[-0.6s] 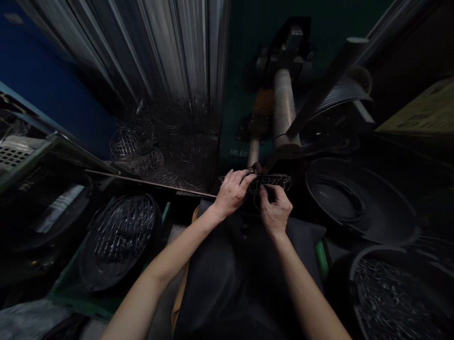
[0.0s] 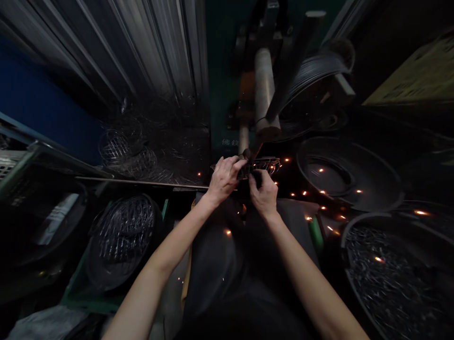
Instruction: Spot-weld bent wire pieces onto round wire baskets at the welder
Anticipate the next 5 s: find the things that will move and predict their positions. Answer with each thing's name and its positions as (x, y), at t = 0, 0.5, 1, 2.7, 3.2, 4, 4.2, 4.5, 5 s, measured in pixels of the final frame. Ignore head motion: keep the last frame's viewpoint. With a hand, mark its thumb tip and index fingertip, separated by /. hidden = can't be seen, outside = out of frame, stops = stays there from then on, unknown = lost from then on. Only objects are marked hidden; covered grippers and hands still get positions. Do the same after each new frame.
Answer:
round wire basket: (248, 168) (248, 194) (256, 201) (255, 211) (250, 191) (247, 177) (247, 174) stops
small bent wire piece: hidden hidden hidden hidden (258, 194) (253, 176) (252, 173) stops
left hand: (237, 175)/(244, 161) (239, 199)/(251, 180) (246, 205)/(258, 183) (245, 217)/(253, 197) (244, 202)/(249, 184) (240, 187)/(244, 170) (241, 184)/(243, 167) stops
right hand: (251, 176)/(250, 174) (343, 231)/(347, 227) (289, 220)/(287, 216) unknown

